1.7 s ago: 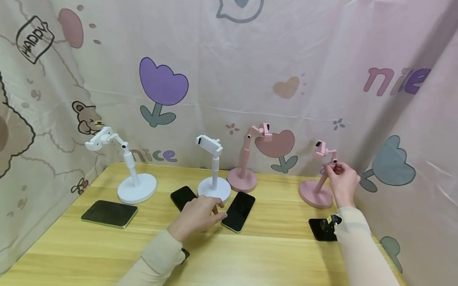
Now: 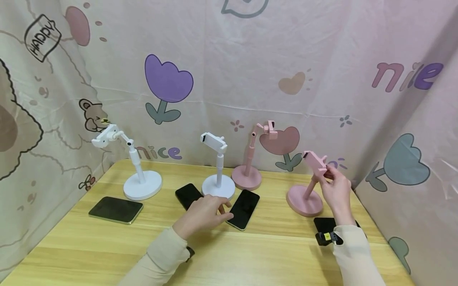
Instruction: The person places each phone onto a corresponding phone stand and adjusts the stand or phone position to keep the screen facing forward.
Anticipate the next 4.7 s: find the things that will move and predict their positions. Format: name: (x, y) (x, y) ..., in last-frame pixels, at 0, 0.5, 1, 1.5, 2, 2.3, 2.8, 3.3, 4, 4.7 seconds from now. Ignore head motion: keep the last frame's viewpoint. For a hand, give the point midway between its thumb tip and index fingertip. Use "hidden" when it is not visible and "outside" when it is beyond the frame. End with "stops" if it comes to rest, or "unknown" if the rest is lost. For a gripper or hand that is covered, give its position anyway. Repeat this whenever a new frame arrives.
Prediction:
pink phone stand: (311, 186) (305, 189) (301, 195) (294, 204) (286, 213) (280, 218) (272, 223) (265, 230) (261, 235) (261, 235)
left hand: (226, 215) (229, 214) (231, 217) (234, 219) (237, 222) (239, 224) (241, 226) (247, 232) (250, 245) (251, 243)
right hand: (318, 170) (311, 173) (307, 178) (302, 188) (294, 199) (286, 203) (276, 208) (268, 215) (259, 220) (268, 214)

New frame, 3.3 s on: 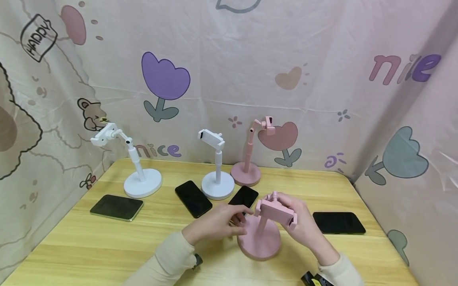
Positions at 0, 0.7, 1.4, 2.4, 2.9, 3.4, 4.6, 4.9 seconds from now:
black smartphone: (339, 222) (339, 222) (339, 222) (339, 222) (339, 222) (335, 223) (330, 223) (327, 224)
left hand: (246, 226) (249, 239) (250, 238) (253, 230) stops
right hand: (266, 210) (257, 215) (266, 208) (321, 198) (327, 213) (328, 219) (319, 219) (314, 219)

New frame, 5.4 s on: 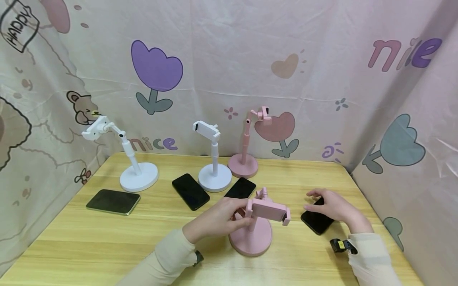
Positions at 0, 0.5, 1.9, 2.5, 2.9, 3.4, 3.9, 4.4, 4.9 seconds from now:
black smartphone: (320, 215) (320, 214) (311, 213) (316, 221) (316, 222) (316, 223) (316, 224) (314, 223) (311, 217)
left hand: (251, 219) (249, 219) (251, 210) (250, 209) (251, 207) (250, 205) (250, 206) (250, 210) (250, 212)
right hand: (303, 204) (324, 202) (307, 202) (303, 210) (303, 208) (304, 213) (303, 212) (299, 213) (297, 203)

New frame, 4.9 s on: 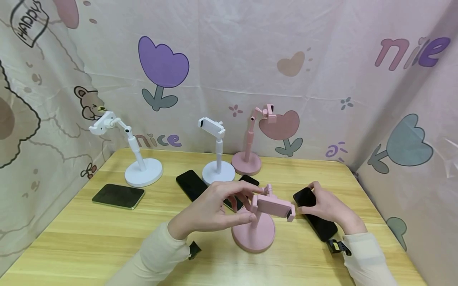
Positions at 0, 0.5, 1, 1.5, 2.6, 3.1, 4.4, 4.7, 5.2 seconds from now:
black smartphone: (315, 214) (309, 207) (307, 204) (306, 201) (308, 191) (313, 186) (332, 189) (336, 192) (344, 197)
right hand: (300, 201) (299, 193) (298, 189) (298, 187) (303, 178) (310, 174) (333, 181) (337, 183) (347, 187)

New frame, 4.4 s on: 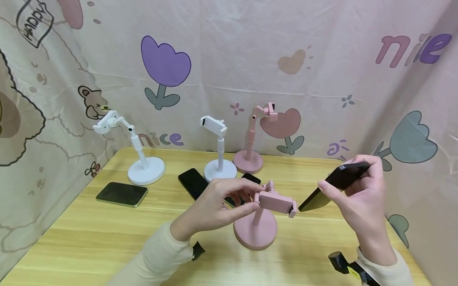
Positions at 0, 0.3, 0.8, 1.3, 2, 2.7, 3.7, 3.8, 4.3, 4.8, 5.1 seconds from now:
black smartphone: (333, 185) (337, 187) (345, 192) (349, 191) (341, 184) (320, 181) (303, 184) stops
right hand: (334, 177) (338, 178) (348, 182) (355, 177) (348, 169) (324, 167) (300, 170) (299, 170) (298, 167) stops

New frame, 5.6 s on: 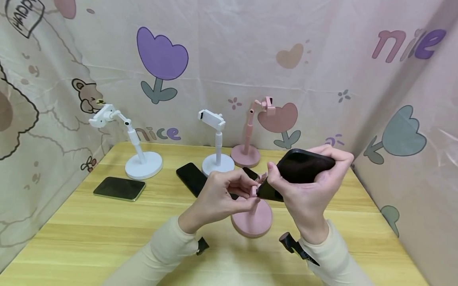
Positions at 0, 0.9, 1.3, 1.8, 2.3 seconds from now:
black smartphone: (295, 174) (286, 177) (281, 182) (277, 186) (275, 188)
right hand: (291, 158) (276, 164) (274, 170) (290, 168) (285, 172)

